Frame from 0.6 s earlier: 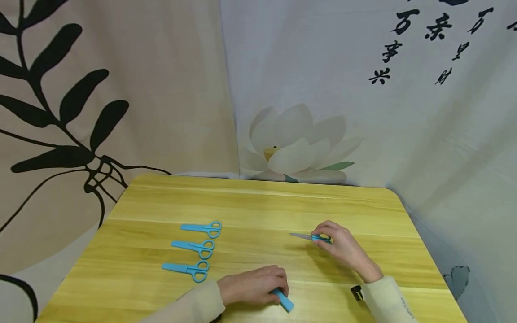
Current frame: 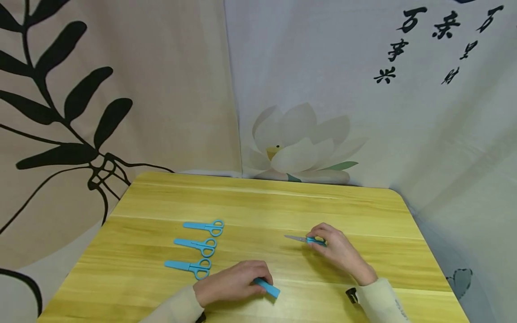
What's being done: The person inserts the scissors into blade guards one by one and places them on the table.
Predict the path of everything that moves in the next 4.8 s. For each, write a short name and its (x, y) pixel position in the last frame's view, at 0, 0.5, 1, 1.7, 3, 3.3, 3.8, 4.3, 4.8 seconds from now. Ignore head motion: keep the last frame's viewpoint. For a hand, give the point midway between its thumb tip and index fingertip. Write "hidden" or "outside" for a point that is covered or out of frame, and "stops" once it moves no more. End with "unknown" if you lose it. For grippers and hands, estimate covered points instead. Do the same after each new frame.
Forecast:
blue-handled scissors: (308, 240) (298, 243) (295, 244) (291, 248) (288, 250) (287, 249) (285, 248) stops
blue plastic blade guard: (267, 287) (258, 274) (250, 262) (248, 252) (251, 249) stops
left hand: (265, 290) (256, 277) (248, 264) (246, 254) (248, 251) stops
right hand: (302, 242) (294, 245) (290, 246) (287, 250) (284, 251) (283, 251) (281, 250) stops

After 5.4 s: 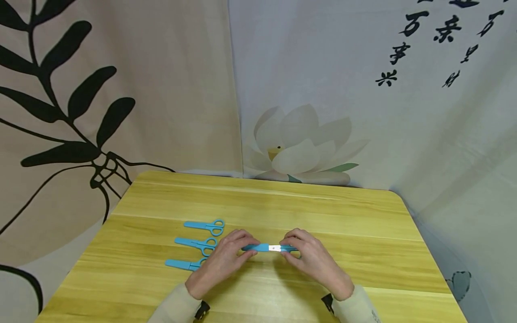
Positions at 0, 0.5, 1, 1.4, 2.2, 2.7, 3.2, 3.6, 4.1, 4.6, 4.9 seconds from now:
blue-handled scissors: (281, 249) (280, 249) (278, 249) (277, 249) (275, 248) (274, 248) (271, 250) (270, 248) (266, 246) (240, 226) (230, 219)
blue plastic blade guard: (256, 248) (258, 248) (259, 248) (259, 248) (259, 248) (260, 247) (258, 250) (257, 248) (252, 245) (226, 224) (215, 216)
left hand: (254, 249) (256, 249) (256, 248) (257, 249) (257, 248) (259, 249) (256, 252) (255, 250) (248, 245) (223, 225) (213, 217)
right hand: (277, 251) (275, 251) (273, 252) (272, 251) (270, 250) (268, 250) (266, 252) (265, 250) (272, 241) (288, 237) (289, 238)

